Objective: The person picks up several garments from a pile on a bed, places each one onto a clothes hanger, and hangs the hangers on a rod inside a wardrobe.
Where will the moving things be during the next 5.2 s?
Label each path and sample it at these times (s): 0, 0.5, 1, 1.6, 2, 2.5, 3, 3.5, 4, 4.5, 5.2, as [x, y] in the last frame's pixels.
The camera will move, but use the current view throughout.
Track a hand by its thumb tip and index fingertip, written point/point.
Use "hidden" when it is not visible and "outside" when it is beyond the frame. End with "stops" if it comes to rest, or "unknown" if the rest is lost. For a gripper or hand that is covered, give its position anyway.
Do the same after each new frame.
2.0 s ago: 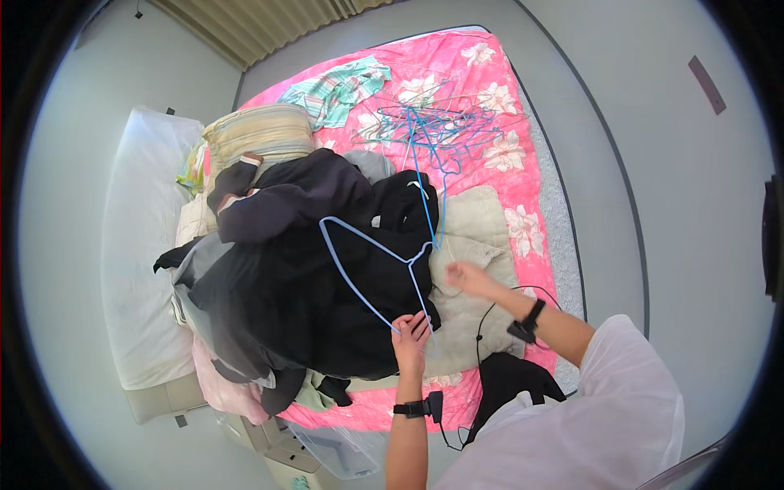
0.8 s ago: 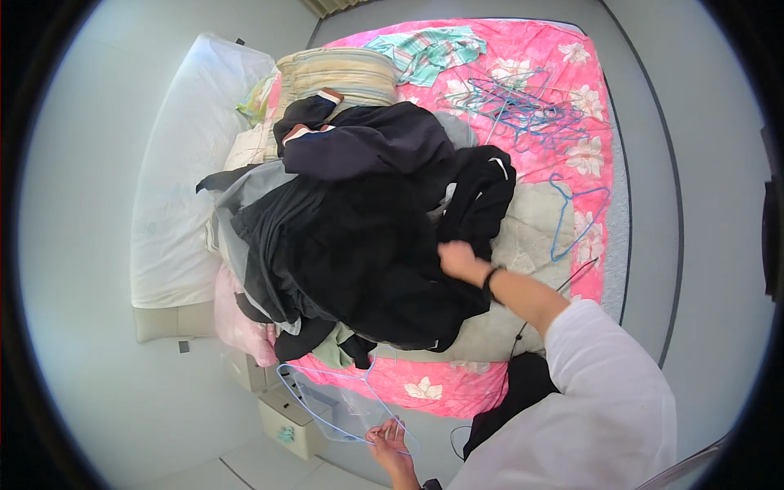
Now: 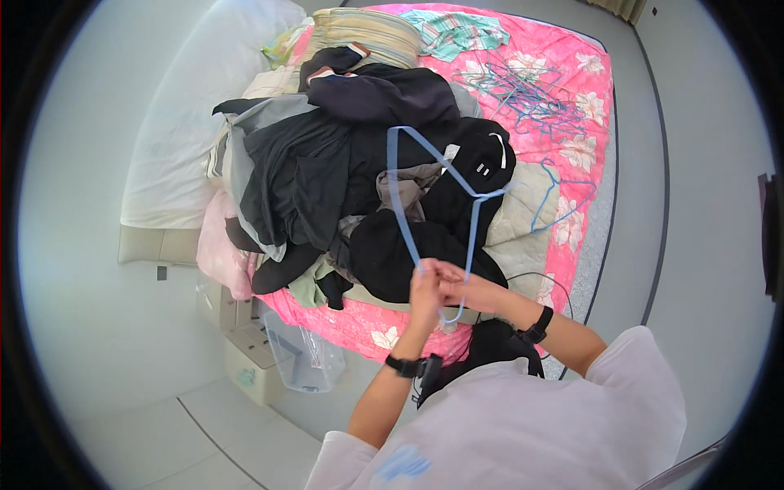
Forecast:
pale blue clothes hanger: [439, 214] [518, 216] [490, 257] [459, 294] [445, 324] [422, 320] [404, 337] [379, 402] [384, 452] [378, 489] outside
plain black pants: [410, 255] [425, 264] [436, 278] [415, 307] [409, 337] [386, 372] [383, 368] [376, 349] [364, 395] [363, 439] outside
left hand: [423, 263]/[439, 268] [380, 211]/[367, 204] [390, 258]/[384, 246] [357, 307]/[347, 297] [361, 341]/[354, 330] [336, 366]/[323, 358] [350, 373]/[343, 360] [316, 401]/[312, 396] [326, 436]/[324, 434] [325, 485]/[323, 485] outside
right hand: [448, 286]/[431, 267] [521, 265]/[517, 241] [543, 299]/[529, 281] [545, 304]/[526, 297] [514, 329]/[496, 320] [496, 342]/[482, 332] [462, 350]/[452, 337] [379, 305]/[381, 282] [387, 369]/[421, 352] [406, 428]/[433, 414] outside

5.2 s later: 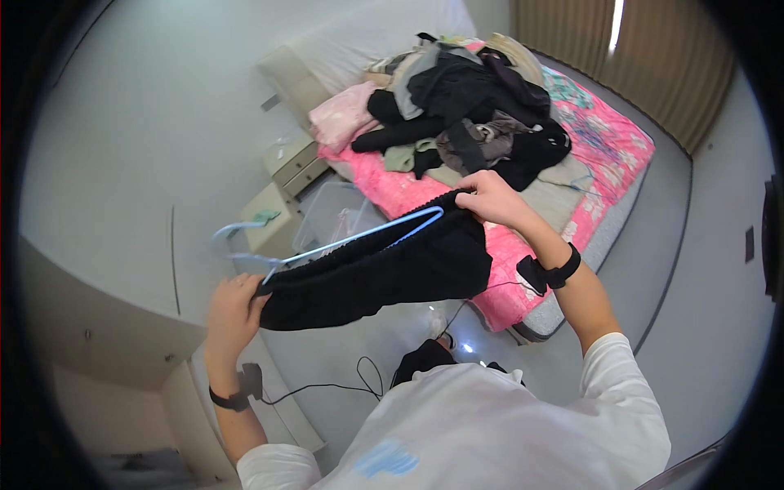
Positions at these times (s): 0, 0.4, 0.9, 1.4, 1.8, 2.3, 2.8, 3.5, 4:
pale blue clothes hanger: [337, 245] [265, 327] [197, 413] [144, 405] [76, 375] hidden hidden hidden hidden
plain black pants: [386, 272] [303, 365] [238, 431] [176, 412] [124, 387] [94, 369] [87, 369] hidden hidden
left hand: [264, 295]/[258, 282] [242, 362]/[232, 357] [218, 458]/[212, 453] [194, 457]/[195, 443] [101, 402]/[102, 397] unknown
right hand: [462, 198]/[456, 199] [292, 270]/[299, 264] [206, 363]/[194, 360] [136, 365]/[127, 365] [115, 347]/[102, 335] [131, 299]/[123, 294] [144, 289]/[139, 286] [213, 272]/[213, 262] [387, 230]/[389, 218]

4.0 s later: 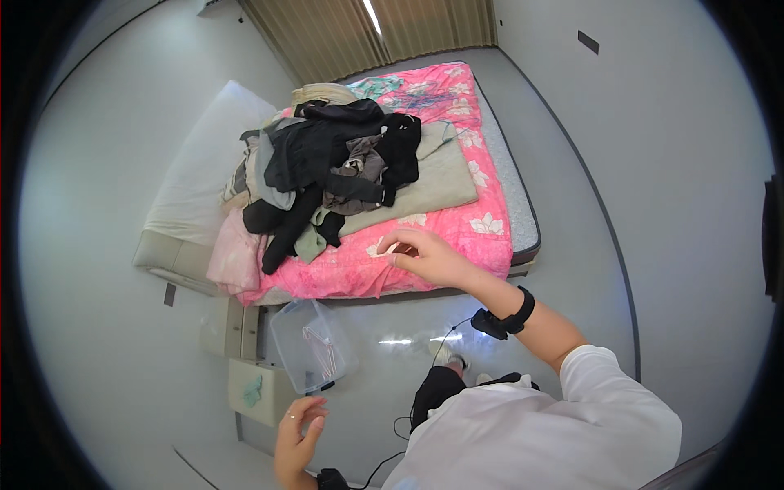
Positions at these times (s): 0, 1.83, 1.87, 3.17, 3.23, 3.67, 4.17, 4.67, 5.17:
bright blue clothes hanger: [441, 137] [460, 134] [459, 133] [487, 141] [484, 140] [480, 146] [474, 148] [478, 146] [464, 148]
black pants with white logo and drawstring: [401, 151] [401, 151] [401, 151] [409, 152] [409, 154] [415, 168] [419, 174] stops
dark gray garment: [300, 157] [300, 157] [300, 157] [300, 157] [300, 157] [300, 157] [300, 157] [305, 177] [355, 219]
left hand: [321, 420]/[317, 402] [367, 171]/[364, 172] [372, 170]/[368, 171] [391, 179]/[384, 175] [396, 179]/[392, 177] [407, 204]/[404, 200] [394, 198]/[393, 200] [319, 166]/[308, 178] [385, 218]/[385, 229]
right hand: [390, 260]/[382, 251] [440, 160]/[449, 155] [441, 161]/[449, 155] [497, 165]/[494, 160] [495, 163]/[493, 159] [486, 167]/[485, 162] [486, 161]/[489, 159] [491, 160]/[493, 159] [479, 163]/[479, 161]

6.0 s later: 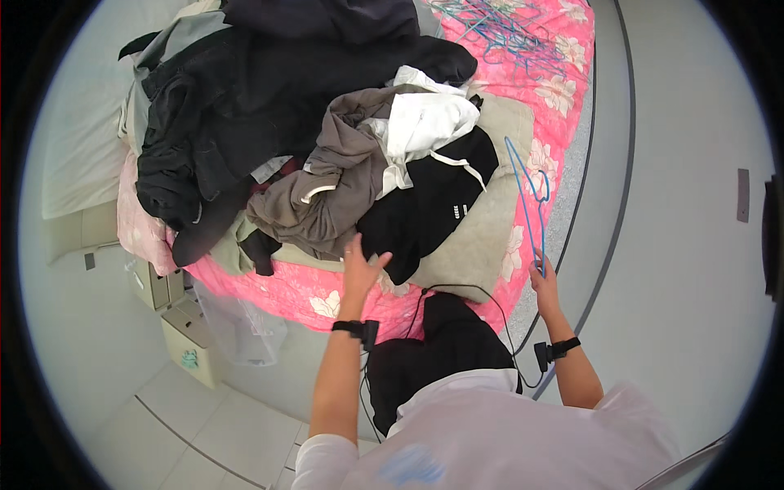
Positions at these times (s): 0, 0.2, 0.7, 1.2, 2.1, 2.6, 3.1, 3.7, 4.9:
bright blue clothes hanger: [530, 206] [541, 204] [506, 194] [460, 197] [264, 408] [261, 486] [263, 479] outside outside
black pants with white logo and drawstring: [426, 206] [424, 210] [423, 205] [364, 281] outside outside outside outside outside
left hand: [387, 254]/[359, 234] [399, 245]/[372, 235] [410, 266]/[395, 260] [272, 289]/[263, 300] unknown
right hand: [531, 267]/[535, 249] [534, 271]/[537, 252] [516, 267]/[515, 244] [566, 274]/[542, 240] [412, 437]/[375, 401] [324, 489]/[304, 478] [300, 479]/[290, 467] outside/[318, 484] outside

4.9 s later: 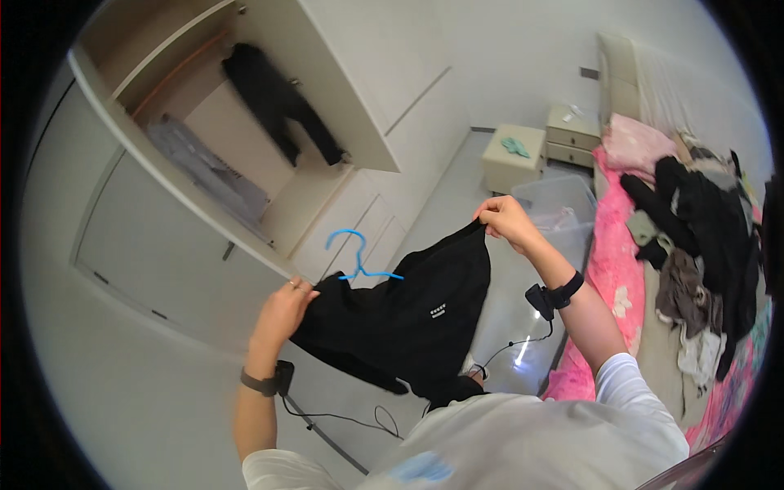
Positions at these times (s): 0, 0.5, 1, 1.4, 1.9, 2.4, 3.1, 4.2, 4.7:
bright blue clothes hanger: [363, 272] [312, 230] [290, 162] [292, 129] [248, 112] [214, 66] [208, 63] hidden hidden
black pants with white logo and drawstring: [404, 321] [333, 278] [314, 209] [320, 165] [280, 151] [250, 114] [246, 110] hidden hidden
left hand: [316, 294]/[306, 291] [281, 260]/[278, 266] [247, 219]/[246, 224] [257, 176]/[255, 177] [216, 155]/[216, 157] [215, 122]/[200, 119] [232, 160]/[219, 158] [393, 151]/[401, 138] [546, 209]/[561, 202]
right hand: [480, 219]/[474, 222] [357, 215]/[347, 212] [334, 133]/[340, 133] [324, 115]/[325, 114] [290, 100]/[290, 103] [240, 58]/[244, 54] [217, 62]/[222, 60] [423, 118]/[432, 113] [676, 126]/[681, 129]

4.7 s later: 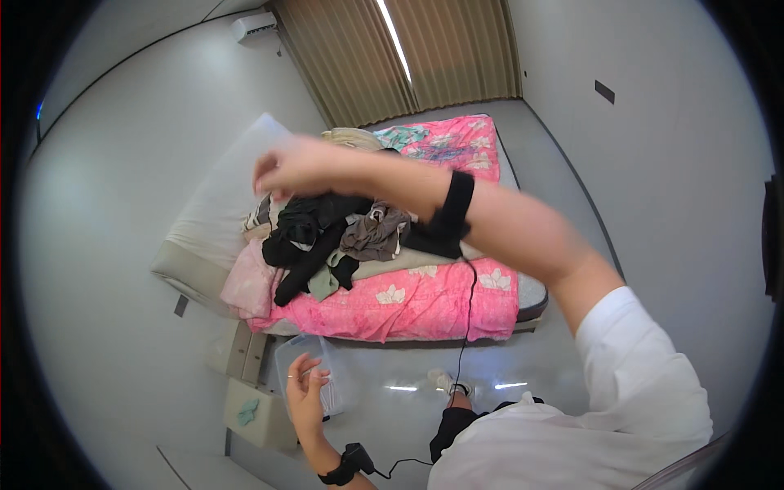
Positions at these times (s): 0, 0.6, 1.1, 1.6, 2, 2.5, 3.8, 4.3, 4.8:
gray-brown drawstring pants: [374, 233] [374, 233] [374, 233] [395, 220] [388, 253] [383, 249] [384, 237] stops
blue clothes hanger: hidden hidden hidden hidden [456, 158] [432, 150] [465, 159] [407, 177] [397, 204]
left hand: [315, 372]/[306, 357] [313, 294]/[312, 290] [322, 261]/[322, 259] [376, 257]/[362, 257] [399, 277]/[383, 279] [398, 271]/[389, 280] [387, 243]/[387, 247] [378, 183]/[365, 178] [373, 214]/[380, 219]
right hand: [256, 194]/[257, 193] [242, 53]/[244, 58] outside [458, 128]/[460, 129] [456, 173]/[458, 163] [447, 148]/[448, 147] [482, 167]/[481, 172] [431, 156]/[434, 160] [414, 177]/[415, 168]

